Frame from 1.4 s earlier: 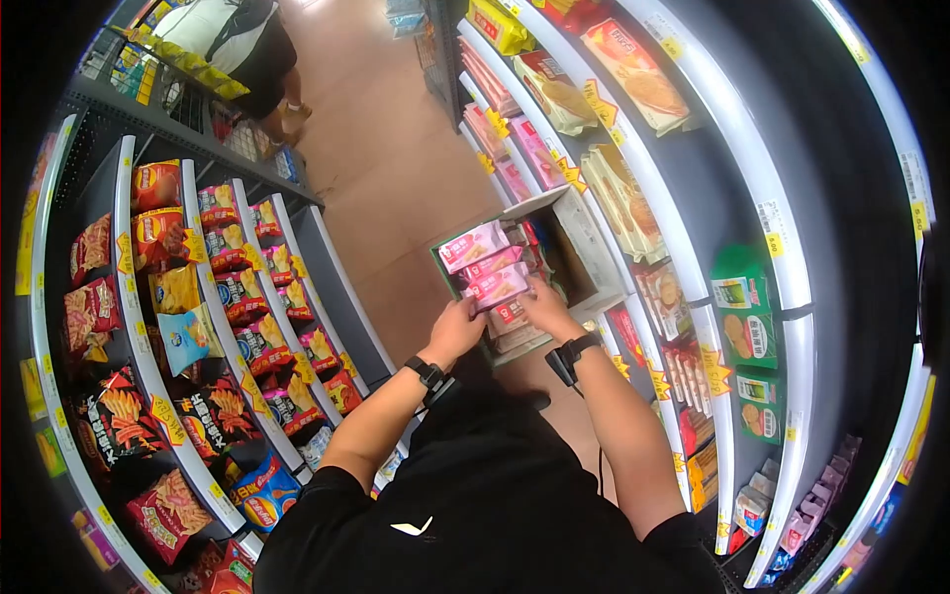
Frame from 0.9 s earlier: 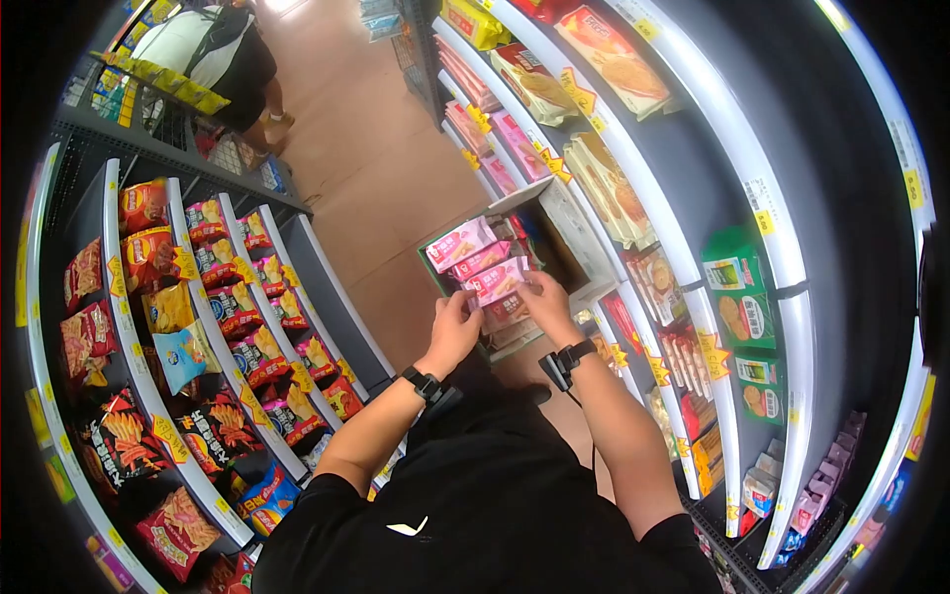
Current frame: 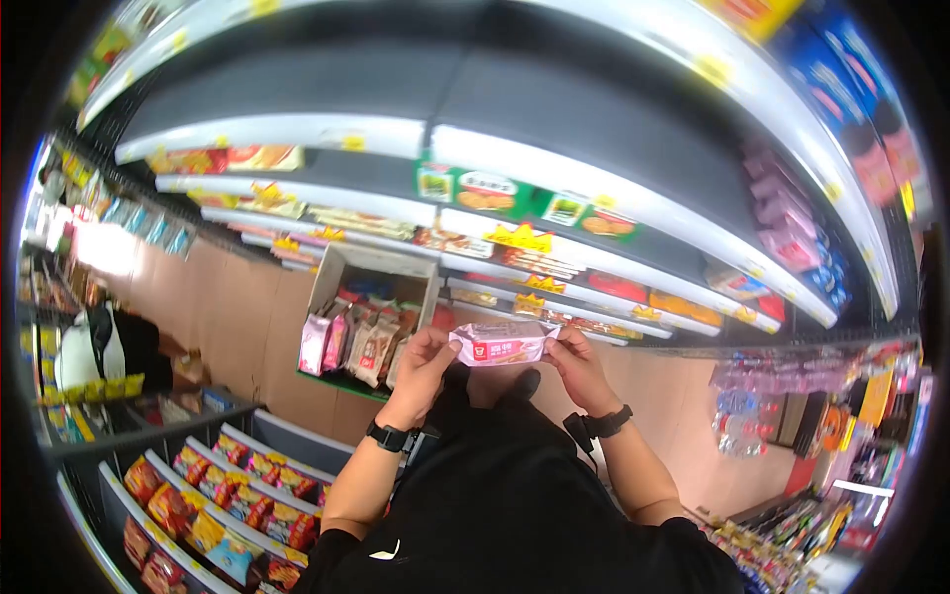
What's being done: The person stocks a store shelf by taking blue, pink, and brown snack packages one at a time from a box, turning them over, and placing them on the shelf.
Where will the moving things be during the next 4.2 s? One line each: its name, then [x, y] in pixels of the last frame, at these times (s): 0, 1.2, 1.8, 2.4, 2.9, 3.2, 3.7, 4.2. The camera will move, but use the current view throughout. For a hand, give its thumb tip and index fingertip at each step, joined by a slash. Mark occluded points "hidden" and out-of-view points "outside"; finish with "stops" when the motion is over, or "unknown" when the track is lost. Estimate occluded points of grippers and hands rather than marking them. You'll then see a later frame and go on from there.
pink wafer package: [502, 346] [783, 290] [801, 250] [794, 243] [792, 248] stops
left hand: [456, 345]/[454, 346] [766, 299]/[769, 268] [781, 256]/[781, 231] [776, 250]/[772, 221] [772, 259]/[774, 238] [727, 302]/[733, 290] [504, 376]/[496, 369] [408, 385]/[403, 381]
right hand: [551, 342]/[548, 342] [792, 321]/[808, 301] [812, 287]/[828, 275] [806, 278]/[824, 270] [800, 282]/[822, 272] [780, 308]/[795, 301] [587, 384]/[585, 377] [463, 378]/[459, 366]

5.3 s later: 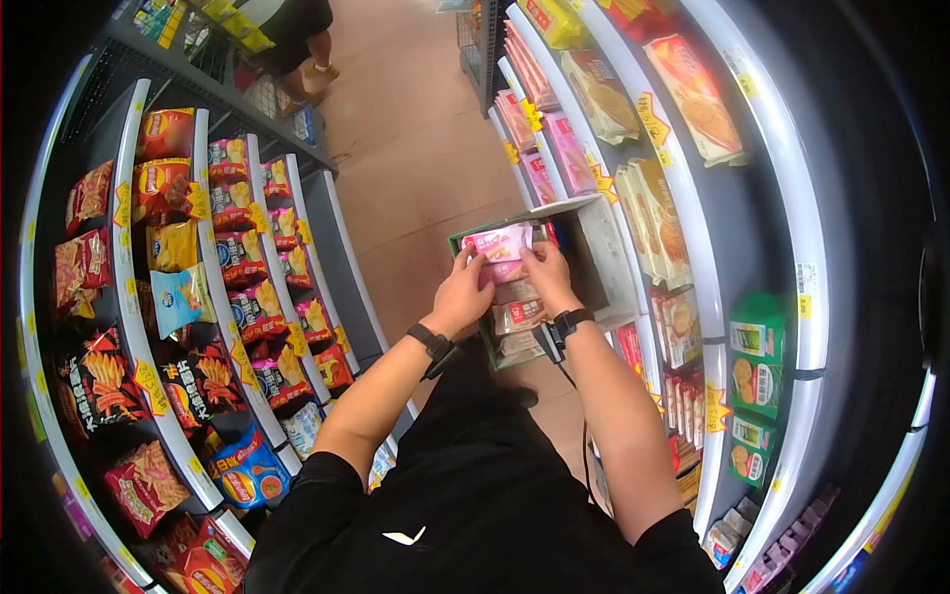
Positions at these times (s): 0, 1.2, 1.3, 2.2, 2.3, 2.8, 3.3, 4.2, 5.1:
pink wafer package: [500, 242] [606, 440] [618, 454] outside outside [771, 581] [774, 576] stops
left hand: [490, 284]/[482, 255] [604, 435]/[613, 421] [616, 455]/[627, 440] outside/[766, 581] outside/[782, 581] [779, 577]/[793, 560] [779, 574]/[785, 559] [723, 568]/[737, 564] [522, 362]/[519, 347]
right hand: [521, 251]/[527, 248] [603, 461]/[614, 445] [611, 474]/[621, 459] outside outside outside outside [723, 592]/[728, 593] [563, 438]/[572, 421]

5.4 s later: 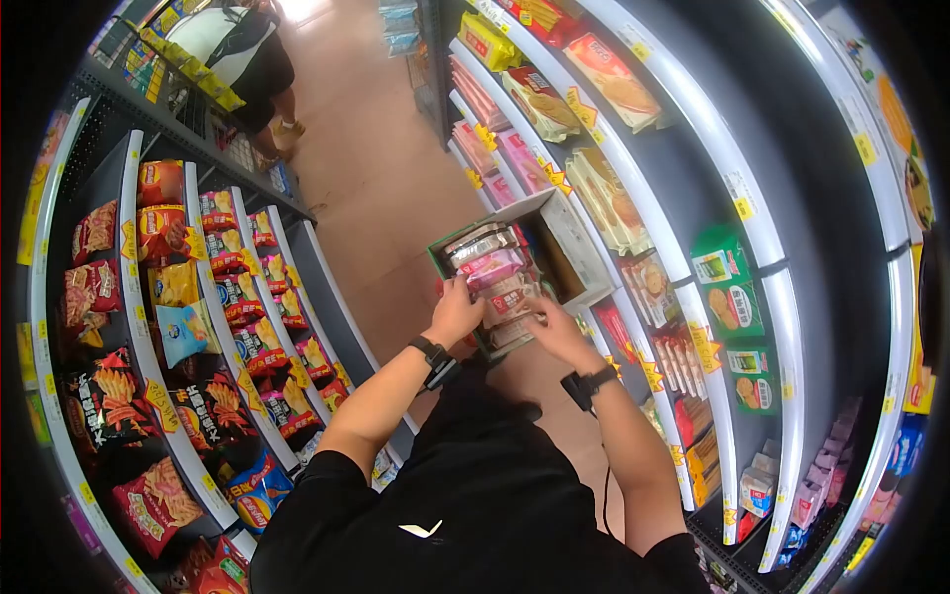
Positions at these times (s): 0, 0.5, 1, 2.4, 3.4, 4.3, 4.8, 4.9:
pink wafer package: [490, 267] [489, 269] [508, 273] [711, 461] [819, 513] stops
left hand: [480, 297]/[464, 278] [480, 302]/[470, 270] [498, 286]/[485, 273] [702, 452]/[714, 439] [815, 509]/[822, 495] [815, 502]/[823, 488] [808, 506]/[831, 484] [802, 502]/[827, 485]
right hand: [524, 322]/[528, 303] [509, 279]/[512, 262] [526, 279]/[529, 276] [716, 484]/[721, 477] [808, 530]/[816, 530] [804, 532]/[814, 543] [799, 532]/[810, 549] [795, 533]/[806, 550]

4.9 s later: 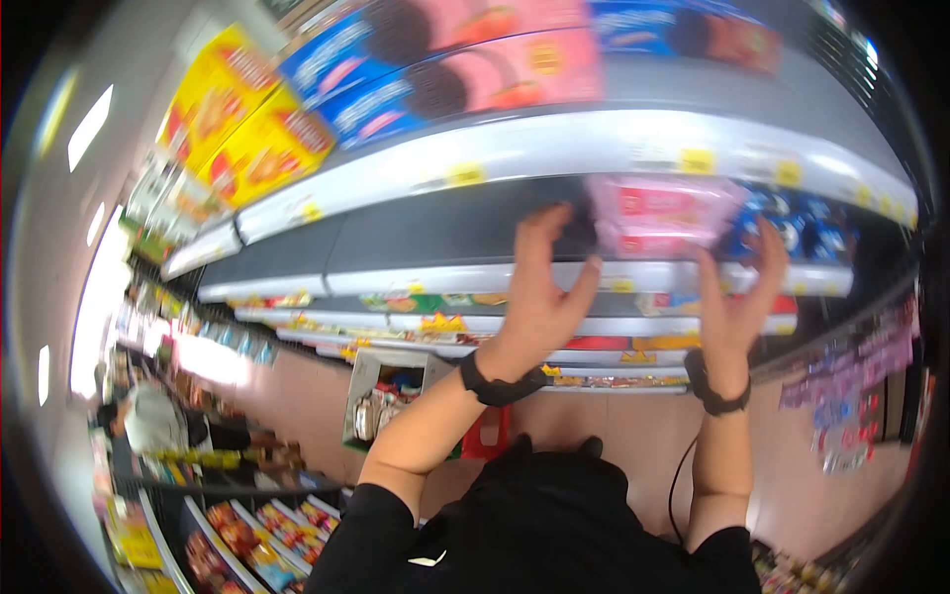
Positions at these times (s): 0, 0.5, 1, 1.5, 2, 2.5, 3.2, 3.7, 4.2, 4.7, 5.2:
brown wafer package: [394, 427] [394, 427] [394, 427] [394, 427] [395, 430] [393, 423] [425, 410] [437, 412] [444, 408] [454, 410] [455, 412]
left hand: [592, 262]/[564, 209] [495, 407]/[492, 394] [446, 462]/[445, 458] [385, 450]/[379, 448] [391, 454]/[389, 446] [377, 444]/[379, 436] [386, 411]/[387, 399] [402, 411]/[404, 405] [405, 411]/[408, 405] [416, 411]/[419, 406] [415, 412]/[420, 404]
right hand: [704, 252]/[757, 221] [572, 365]/[574, 361] [501, 453]/[501, 441] [422, 441]/[421, 434] [399, 428]/[394, 409] [399, 414]/[403, 411] [444, 411]/[444, 407] [458, 414]/[461, 417] [463, 406]/[465, 407] [473, 409]/[476, 408] [478, 410]/[481, 408]

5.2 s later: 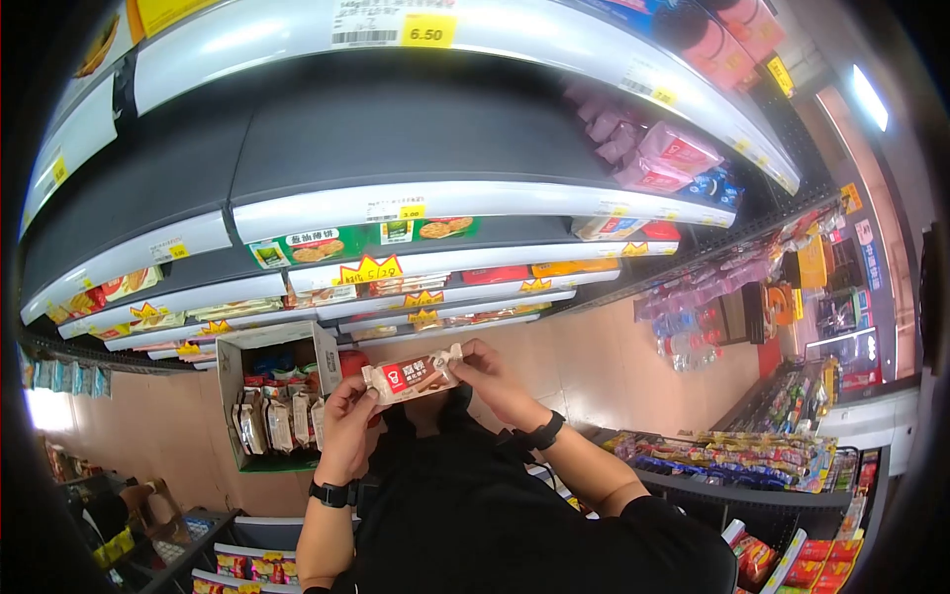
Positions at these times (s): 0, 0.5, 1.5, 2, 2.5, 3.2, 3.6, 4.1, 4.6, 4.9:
brown wafer package: [414, 376] [429, 374] [443, 368] [487, 327] [515, 318] [569, 315] [576, 309] [588, 307] [612, 303] [619, 309]
left hand: [372, 392]/[374, 380] [389, 396]/[388, 374] [405, 391]/[404, 369] [441, 368]/[435, 323] [464, 349]/[456, 307] [532, 336]/[516, 303] [549, 324]/[529, 294] [566, 317]/[552, 297] [571, 318]/[566, 315] [585, 320]/[580, 321]
right hand: [452, 363]/[452, 360] [462, 364]/[463, 360] [483, 356]/[477, 347] [530, 338]/[533, 310] [561, 332]/[562, 300] [607, 322]/[604, 309] [609, 317]/[607, 308] [612, 314]/[610, 305] [637, 307]/[638, 300] [638, 312]/[638, 304]

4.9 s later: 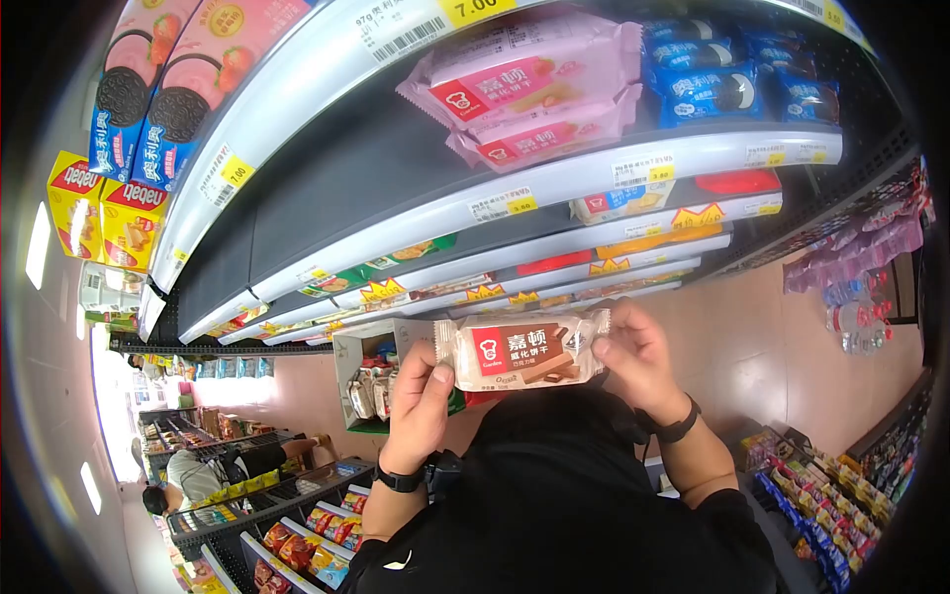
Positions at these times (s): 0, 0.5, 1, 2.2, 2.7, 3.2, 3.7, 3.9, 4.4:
brown wafer package: [522, 350] [522, 352] [516, 348] [520, 372] [510, 368] [500, 381] [475, 371] [455, 353] [361, 250]
right hand: [594, 346]/[599, 332] [593, 349]/[597, 333] [588, 354]/[589, 328] [588, 364]/[601, 351] [580, 359]/[586, 352] [574, 372]/[582, 362] [541, 369]/[547, 354] [527, 350]/[523, 333] [424, 259]/[414, 214]

